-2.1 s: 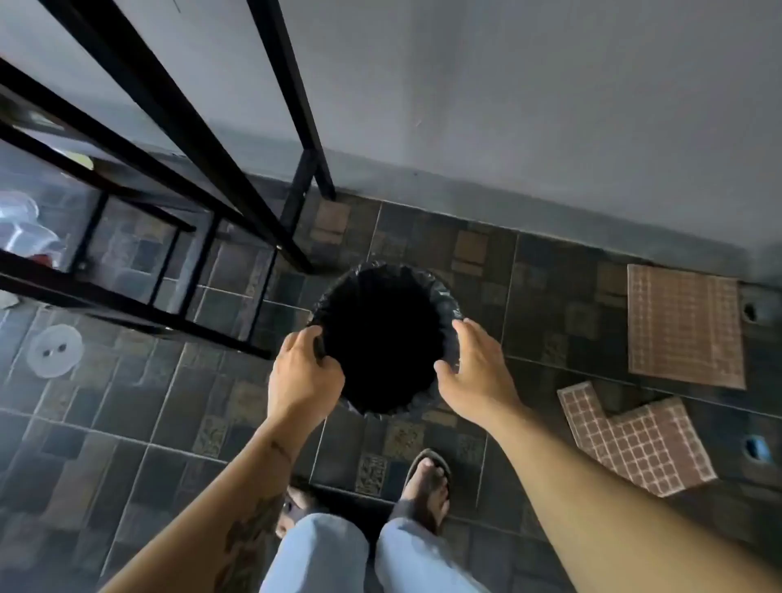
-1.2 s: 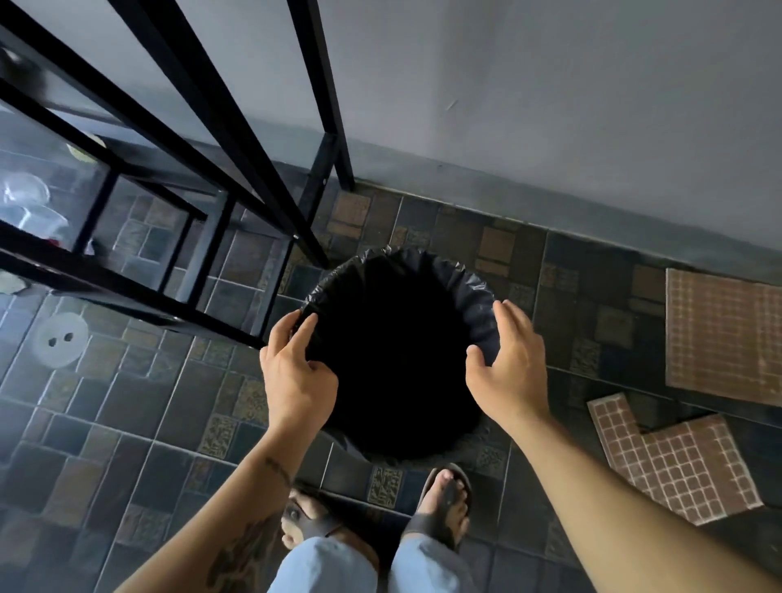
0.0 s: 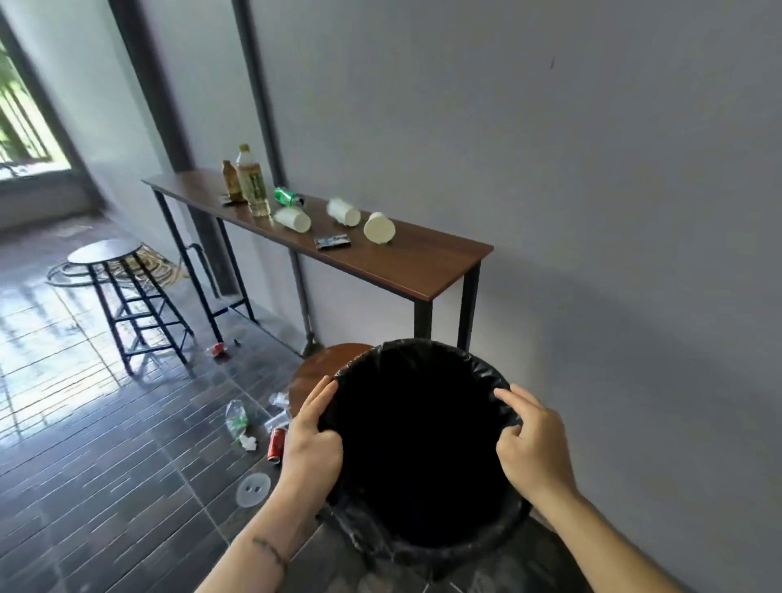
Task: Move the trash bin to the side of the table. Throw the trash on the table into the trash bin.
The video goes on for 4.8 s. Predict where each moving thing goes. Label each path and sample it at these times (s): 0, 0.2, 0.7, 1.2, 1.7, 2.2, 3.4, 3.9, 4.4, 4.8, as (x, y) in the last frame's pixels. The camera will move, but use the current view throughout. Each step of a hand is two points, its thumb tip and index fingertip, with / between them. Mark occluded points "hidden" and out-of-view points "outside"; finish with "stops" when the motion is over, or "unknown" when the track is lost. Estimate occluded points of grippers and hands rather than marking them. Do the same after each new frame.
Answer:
black lined trash bin: (422, 452) (384, 441) (251, 391) (191, 346) (234, 311) (258, 296) (250, 282) (255, 281) (262, 281) (271, 280)
small dark wrapper: (332, 241) (332, 241) (332, 241) (332, 241) (332, 241) (327, 241) (241, 299) (241, 299) hidden hidden
white paper cup: (292, 219) (292, 219) (292, 219) (292, 219) (292, 219) (292, 219) (262, 205) (231, 194) (209, 233) (209, 233)
white paper cup: (379, 227) (379, 227) (379, 227) (379, 227) (379, 227) (379, 227) (379, 227) (379, 227) (379, 227) (362, 216)
left hand: (326, 449)/(340, 381) (277, 453)/(290, 378) (151, 400)/(166, 342) (110, 351)/(121, 310) (168, 312)/(180, 286) (207, 290)/(219, 265) (213, 271)/(225, 255) (218, 269)/(230, 252) (226, 266)/(240, 251) (236, 264)/(251, 252)
right hand: (519, 436)/(495, 392) (478, 408)/(452, 367) (340, 347)/(326, 304) (263, 308)/(260, 282) (292, 254)/(302, 239) (313, 244)/(329, 238) (283, 226)/(291, 207) (269, 225)/(269, 204) (262, 246)/(265, 230) (354, 222)/(366, 204)

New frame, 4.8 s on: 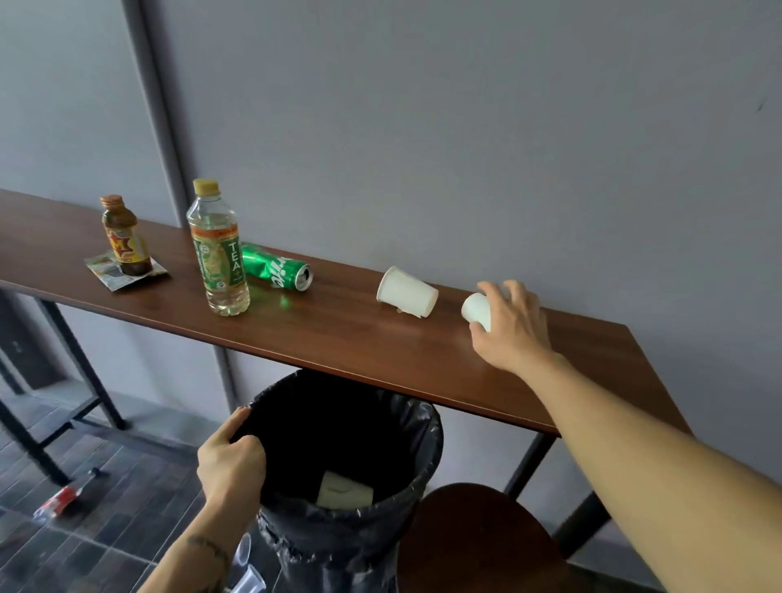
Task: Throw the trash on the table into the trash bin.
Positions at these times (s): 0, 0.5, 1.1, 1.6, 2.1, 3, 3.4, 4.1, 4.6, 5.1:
black lined trash bin: (340, 465) (350, 471) (325, 478) (324, 465) (313, 471) (183, 500) (13, 497) (84, 430) (95, 410) (66, 428)
white paper cup: (484, 312) (474, 314) (302, 530) (302, 530) (302, 530) (302, 530) hidden hidden hidden hidden
white paper cup: (407, 292) (407, 292) (407, 292) (407, 292) (399, 293) (194, 429) (156, 448) stops
tea bottle with yellow cap: (219, 249) (219, 249) (219, 249) (219, 249) (219, 249) (219, 249) (219, 249) (223, 247) (85, 379) (29, 441)
left hand: (252, 458)/(259, 406) (258, 453)/(260, 403) (234, 466)/(238, 412) (215, 461)/(221, 401) (210, 504)/(202, 429) (35, 544)/(32, 465) outside outside outside outside
right hand: (475, 324)/(483, 289) (482, 331)/(484, 299) (340, 446)/(332, 389) (384, 350)/(379, 306) (415, 314)/(417, 279) (173, 470)/(153, 421) (98, 439)/(88, 382) (197, 267)/(239, 232) (52, 400)/(78, 358) (113, 307)/(111, 276)

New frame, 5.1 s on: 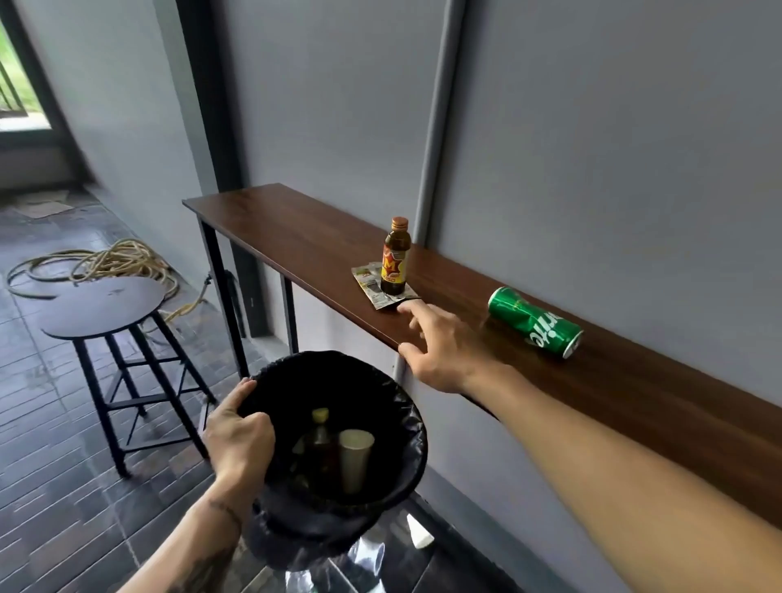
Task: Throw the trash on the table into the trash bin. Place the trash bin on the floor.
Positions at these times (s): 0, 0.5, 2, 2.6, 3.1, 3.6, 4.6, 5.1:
black lined trash bin: (334, 446) (368, 433) (316, 419) (311, 428) (310, 430) (294, 446) (234, 466) (204, 533)
green Sprite can: (535, 322) (519, 315) hidden hidden hidden hidden hidden outside
small brown glass bottle: (395, 257) (395, 257) (395, 261) (390, 265) (376, 278) (292, 460) outside outside
flat silver snack packet: (384, 287) (384, 287) (384, 287) (370, 290) (355, 308) hidden hidden hidden
left hand: (261, 429)/(258, 379) (292, 411)/(290, 363) (235, 407)/(226, 358) (230, 412)/(223, 367) (225, 417)/(219, 369) (199, 444)/(191, 390) (103, 464)/(101, 410) outside/(38, 532)
right hand: (402, 344)/(400, 308) (531, 346)/(534, 296) (372, 266)/(402, 258) (370, 281)/(376, 269) (363, 301)/(365, 290) (277, 486)/(275, 473) (302, 413)/(309, 378) (260, 461)/(277, 431)

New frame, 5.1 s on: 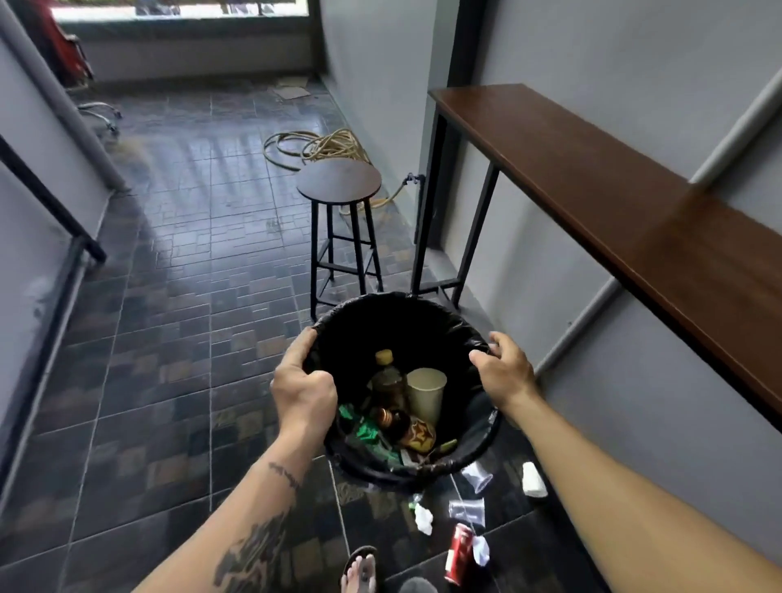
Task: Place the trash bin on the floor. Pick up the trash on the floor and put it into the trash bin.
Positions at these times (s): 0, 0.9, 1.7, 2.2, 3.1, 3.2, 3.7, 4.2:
black lined trash bin: (401, 388) (357, 434) (338, 428) stops
clear bottle with green label: (415, 474) (415, 474) (415, 474) (415, 474) (415, 460) stops
clear plastic cup: (467, 511) (467, 511) (467, 511) (467, 511) (461, 510) (465, 509) (469, 504) (470, 467)
left hand: (320, 387)/(316, 330) (313, 447)/(310, 419) (317, 434)/(307, 413) (424, 436)/(429, 420) (425, 483)/(420, 459) (424, 485)/(420, 463) (409, 483)/(413, 457) (410, 485)/(414, 451)
right hand: (471, 355)/(485, 335) (402, 430)/(405, 413) (391, 430)/(389, 409) (462, 451)/(463, 435) (455, 518)/(455, 494) (455, 516)/(455, 492) (452, 507)/(451, 488) (454, 474)/(458, 459)

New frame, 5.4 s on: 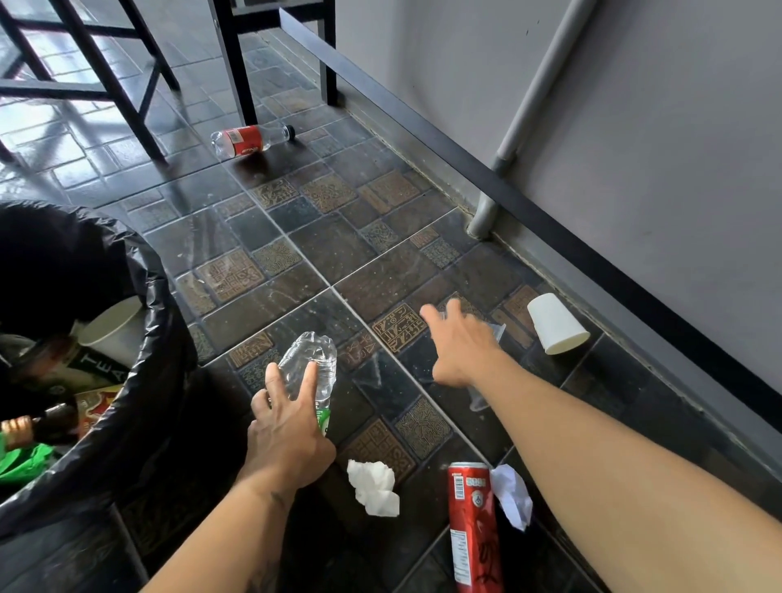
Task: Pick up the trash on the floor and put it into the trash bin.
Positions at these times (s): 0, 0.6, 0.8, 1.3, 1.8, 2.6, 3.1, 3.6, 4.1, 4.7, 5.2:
clear bottle with green label: (308, 379) (309, 367) (312, 368) (312, 367) (309, 374) hidden outside hidden hidden hidden hidden
clear plastic cup: (480, 389) (483, 405) (492, 411) (500, 410) (485, 404) (208, 225) (88, 385) outside stops
clear plastic cup: (486, 333) (465, 331) (465, 336) (453, 352) (436, 362) (132, 145) (18, 352) (99, 325) stops
crumpled white tissue: (374, 487) (374, 487) (374, 487) (374, 487) (374, 487) (374, 487) (374, 487) (374, 487) (374, 487) (383, 496) (449, 463)
crumpled lavender paper: (512, 495) (512, 495) (512, 495) (512, 495) (512, 495) (512, 495) (512, 495) (512, 495) (512, 495) (509, 492) (529, 472)
red Coca-Cola can: (474, 528) (474, 528) (474, 528) (474, 528) (474, 528) (474, 528) (474, 528) (474, 528) (474, 528) (474, 528) (493, 543)
left hand: (311, 442)/(309, 357) (313, 431)/(306, 348) (319, 432)/(311, 349) (323, 422)/(313, 350) (327, 425)/(316, 354) (23, 192)/outside outside outside (365, 357)/(395, 328) (361, 543)/(382, 502) (473, 475)/(461, 469)
right hand: (448, 364)/(432, 317) (454, 370)/(457, 314) (460, 372)/(463, 308) (467, 374)/(469, 331) (448, 360)/(452, 332) (128, 104)/(144, 110) outside/(81, 243) (7, 276)/(52, 232) (483, 370)/(492, 354) (533, 553)/(500, 471) (538, 493)/(540, 463)

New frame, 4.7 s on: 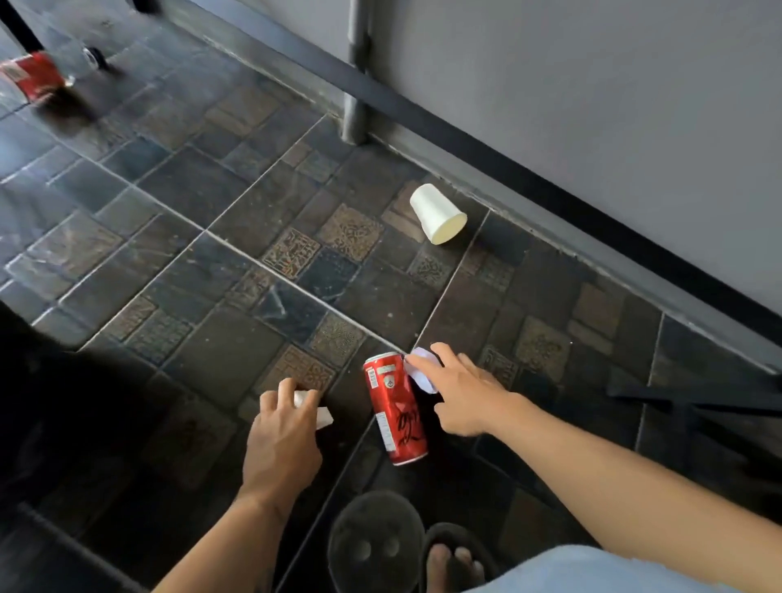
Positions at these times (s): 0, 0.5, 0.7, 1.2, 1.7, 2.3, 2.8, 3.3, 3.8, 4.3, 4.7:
black lined trash bin: (31, 410) (31, 410) (31, 410) (31, 410) (31, 410) (31, 410) (31, 410) (31, 410) (31, 410) (31, 410) outside
crumpled white tissue: (312, 410) (351, 359) (388, 362) (323, 297) (256, 296) outside hidden hidden hidden hidden hidden
crumpled lavender paper: (423, 369) (437, 347) (453, 311) (458, 226) (396, 193) (274, 128) outside outside outside stops
red Coca-Cola can: (395, 408) (396, 409) (404, 428) (332, 382) (270, 343) (86, 211) outside outside stops
white paper cup: (437, 213) (437, 213) (437, 213) (438, 211) (431, 207) (217, 129) outside outside stops
left hand: (300, 453)/(312, 415) (375, 362)/(368, 362) (432, 378)/(390, 342) (347, 336)/(340, 283) (287, 334)/(278, 275) (99, 191)/(55, 74) outside outside outside outside outside
right hand: (447, 409)/(411, 355) (443, 362)/(442, 337) (453, 319)/(455, 299) (453, 236)/(461, 199) (433, 237)/(444, 187) (225, 133)/(218, 68) outside outside outside outside outside

